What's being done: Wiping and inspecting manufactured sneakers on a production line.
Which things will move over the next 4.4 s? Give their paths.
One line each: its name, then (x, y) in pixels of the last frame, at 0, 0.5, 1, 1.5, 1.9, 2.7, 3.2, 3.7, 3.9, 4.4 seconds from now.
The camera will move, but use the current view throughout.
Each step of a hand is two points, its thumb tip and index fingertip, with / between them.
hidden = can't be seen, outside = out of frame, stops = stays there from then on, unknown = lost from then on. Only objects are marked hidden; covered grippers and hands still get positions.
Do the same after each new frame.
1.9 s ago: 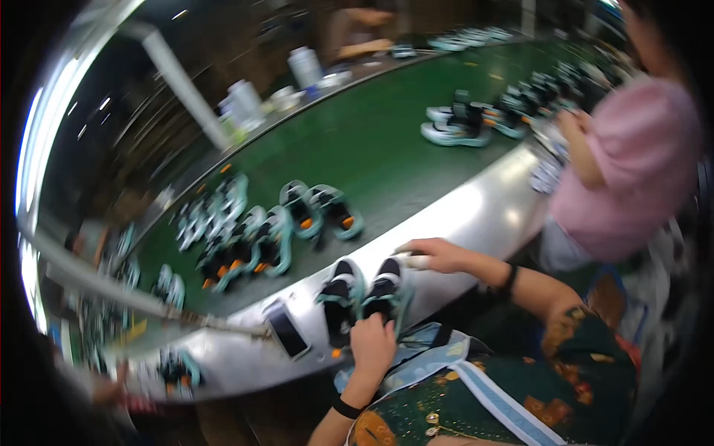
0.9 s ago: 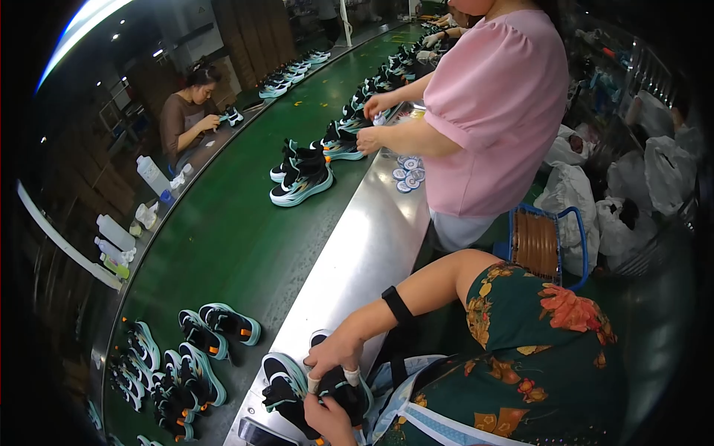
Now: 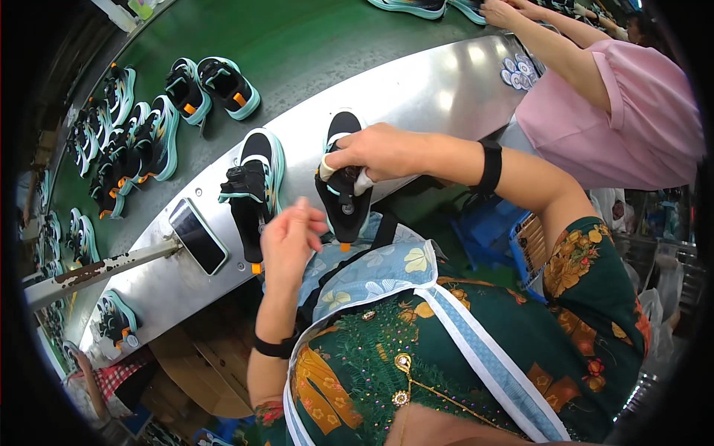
black and mint sneaker: (344, 178) (340, 170) (345, 165) (358, 155) (368, 150) (385, 140) (395, 137) (391, 151) (398, 138) (407, 130)
left hand: (308, 204)/(319, 215) (335, 194)/(347, 203) (351, 196)/(362, 206) (359, 188)/(375, 196) (366, 187)/(377, 195) (378, 183)/(390, 192) (386, 172)/(396, 186) (382, 192)/(391, 203) (381, 191)/(393, 195) (273, 194)/(251, 176)
right hand: (362, 186)/(331, 174) (349, 182)/(330, 161) (348, 181)/(347, 159) (367, 177)/(364, 155) (369, 175)/(359, 155) (379, 173)/(375, 150) (388, 151)/(377, 140) (341, 126)/(342, 118) (386, 163)/(361, 147) (392, 176)/(380, 158)

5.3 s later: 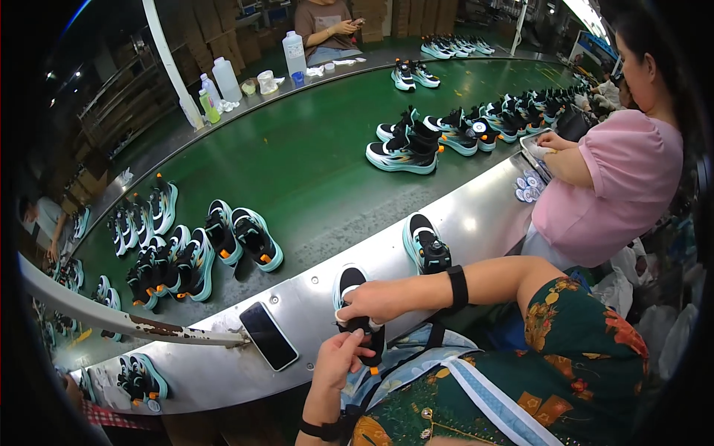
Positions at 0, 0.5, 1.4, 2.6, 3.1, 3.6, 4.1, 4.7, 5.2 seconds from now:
black and mint sneaker: (427, 248) (427, 248) (427, 248) (427, 248) (427, 248) (427, 248) (438, 253) (294, 201) (287, 204)
black and mint sneaker: (359, 314) (365, 319) (374, 309) (385, 301) (391, 296) (399, 293) (407, 265) (266, 200) (268, 212)
black and mint sneaker: (402, 155) (402, 155) (402, 155) (402, 155) (402, 155) (402, 155) (402, 155) (389, 166) (378, 251)
black and mint sneaker: (402, 130) (402, 130) (402, 130) (402, 130) (402, 130) (402, 130) (402, 130) (395, 139) (416, 218)
left hand: (358, 330)/(367, 337) (372, 337)/(381, 335) (381, 325)/(391, 321) (395, 315)/(407, 314) (391, 309)/(407, 311) (396, 303)/(411, 306) (436, 311)/(449, 281) (278, 230)/(280, 217) (377, 266)/(355, 256)
right hand: (373, 325)/(348, 320) (368, 329)/(361, 319) (378, 320)/(371, 303) (393, 293)/(387, 280) (404, 303)/(390, 295) (428, 285)/(397, 287) (440, 257)/(430, 244) (417, 174)/(407, 161) (416, 273)/(401, 263)

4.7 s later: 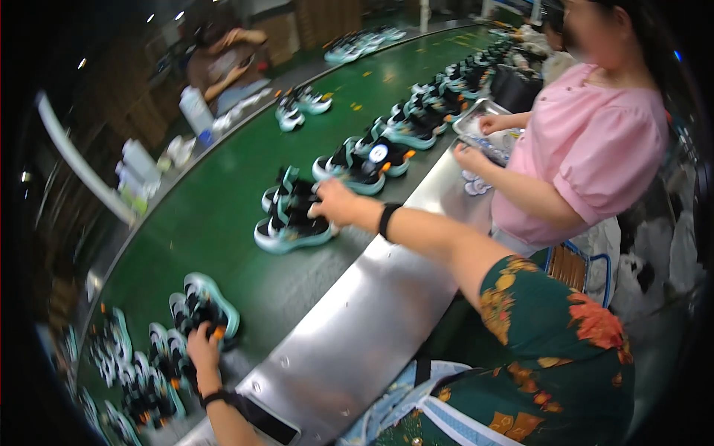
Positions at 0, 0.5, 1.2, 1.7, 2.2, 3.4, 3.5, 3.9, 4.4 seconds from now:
black and mint sneaker: (212, 307) (206, 320) stops
black and mint sneaker: (186, 316) (189, 339) stops
black and mint sneaker: (295, 230) (308, 337) (344, 378) (344, 375) (346, 378) (347, 374) (344, 370) (343, 367) (347, 361)
black and mint sneaker: (290, 195) (332, 300) (393, 308) stops
left hand: (213, 335)/(209, 321) (316, 348)/(293, 341) (322, 384)/(320, 377) (332, 401)/(342, 395) (340, 398)/(354, 388) (356, 383)/(370, 386) (357, 380)/(371, 384) (356, 375)/(372, 376) (364, 371)/(379, 370)
right hand: (331, 224)/(314, 213) (358, 347)/(338, 341) (350, 385)/(321, 382) (349, 383)/(326, 389) (341, 387)/(336, 375) (348, 375)/(345, 367) (351, 375)/(343, 366) (355, 369)/(340, 362) (355, 364)/(342, 353)

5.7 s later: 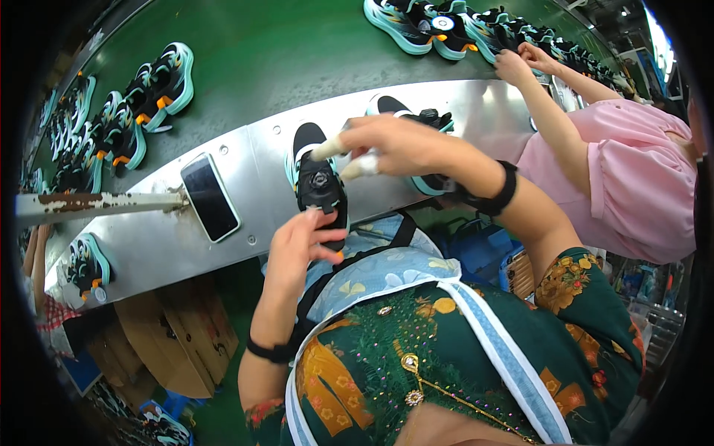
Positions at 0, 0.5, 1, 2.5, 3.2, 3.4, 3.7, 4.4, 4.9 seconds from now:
black and mint sneaker: (319, 182) (307, 160) stops
black and mint sneaker: (413, 134) (364, 174) (368, 183) (390, 170) (391, 168) (392, 169) (394, 169) (397, 164) (404, 157)
left hand: (311, 212)/(326, 211) (306, 221)/(297, 189) (342, 172)/(341, 161) (383, 189)/(371, 206) (385, 189)/(391, 204) (383, 194)/(392, 204) (390, 191)/(400, 199) (396, 192)/(405, 200) (398, 192)/(405, 203)
right hand: (357, 164)/(327, 138) (395, 218)/(408, 204) (378, 188)/(353, 155) (403, 180)/(374, 172) (392, 186)/(377, 167) (396, 189)/(384, 168) (401, 187)/(392, 168) (398, 178)/(392, 157) (410, 176)/(404, 151)

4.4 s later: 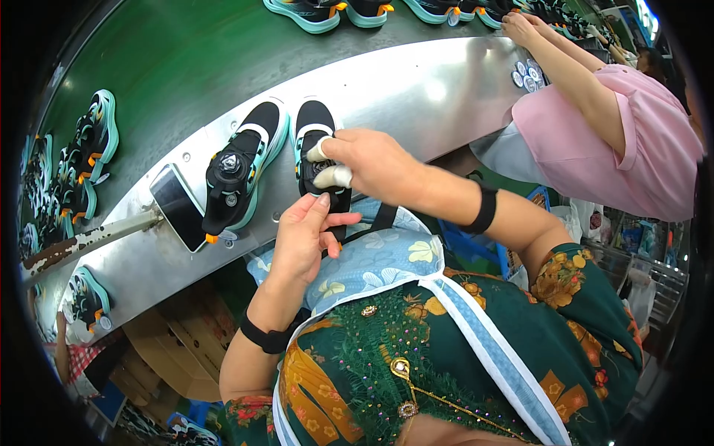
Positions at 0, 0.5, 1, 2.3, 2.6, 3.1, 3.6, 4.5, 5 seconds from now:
black and mint sneaker: (240, 169) (240, 169) (240, 169) (240, 169) (240, 169) (240, 169) (221, 128) (127, 91) (127, 91)
black and mint sneaker: (321, 162) (331, 152) (325, 167) (323, 159) (324, 152) (331, 174) (278, 134) (160, 64) (160, 64)
black and mint sneaker: (301, 12) (301, 12) (301, 12) (301, 12) (301, 12) (301, 12) (301, 12) (315, 51) (316, 130)
black and mint sneaker: (366, 10) (366, 10) (366, 10) (366, 10) (366, 10) (366, 10) (366, 10) (380, 74) (438, 92)
left hand: (327, 192)/(341, 197) (330, 191)/(344, 199) (310, 201)/(322, 204) (320, 190)/(340, 196) (328, 184)/(345, 192) (272, 240)/(262, 226) (240, 168)/(225, 141) (284, 112)/(274, 114) (350, 291)/(358, 258)
right hand: (324, 177)/(315, 155) (337, 174)/(327, 146) unknown

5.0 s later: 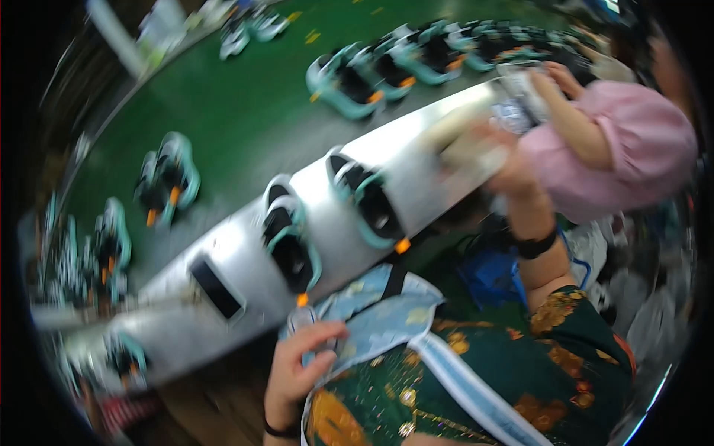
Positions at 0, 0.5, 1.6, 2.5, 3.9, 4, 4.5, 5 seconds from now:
black and mint sneaker: (289, 236) (292, 277) (298, 263) (297, 262) (310, 246) (309, 247) (305, 240) (305, 240)
black and mint sneaker: (366, 201) (366, 201) (366, 201) (366, 201) (366, 201) (366, 201) (374, 211) (373, 224)
left hand: (332, 358)/(338, 331) (284, 293)/(273, 274) (310, 281)/(322, 279) (314, 277)/(326, 273) (320, 265)/(334, 260) (319, 266)/(333, 262) (351, 264)/(338, 245) (335, 228)/(334, 225)
right hand: (486, 168)/(451, 147) (307, 253)/(267, 230) (310, 267)/(298, 253) (307, 259)/(298, 244) (325, 249)/(311, 229) (334, 247)/(317, 224) (401, 276)/(380, 260) (380, 234)/(346, 213)

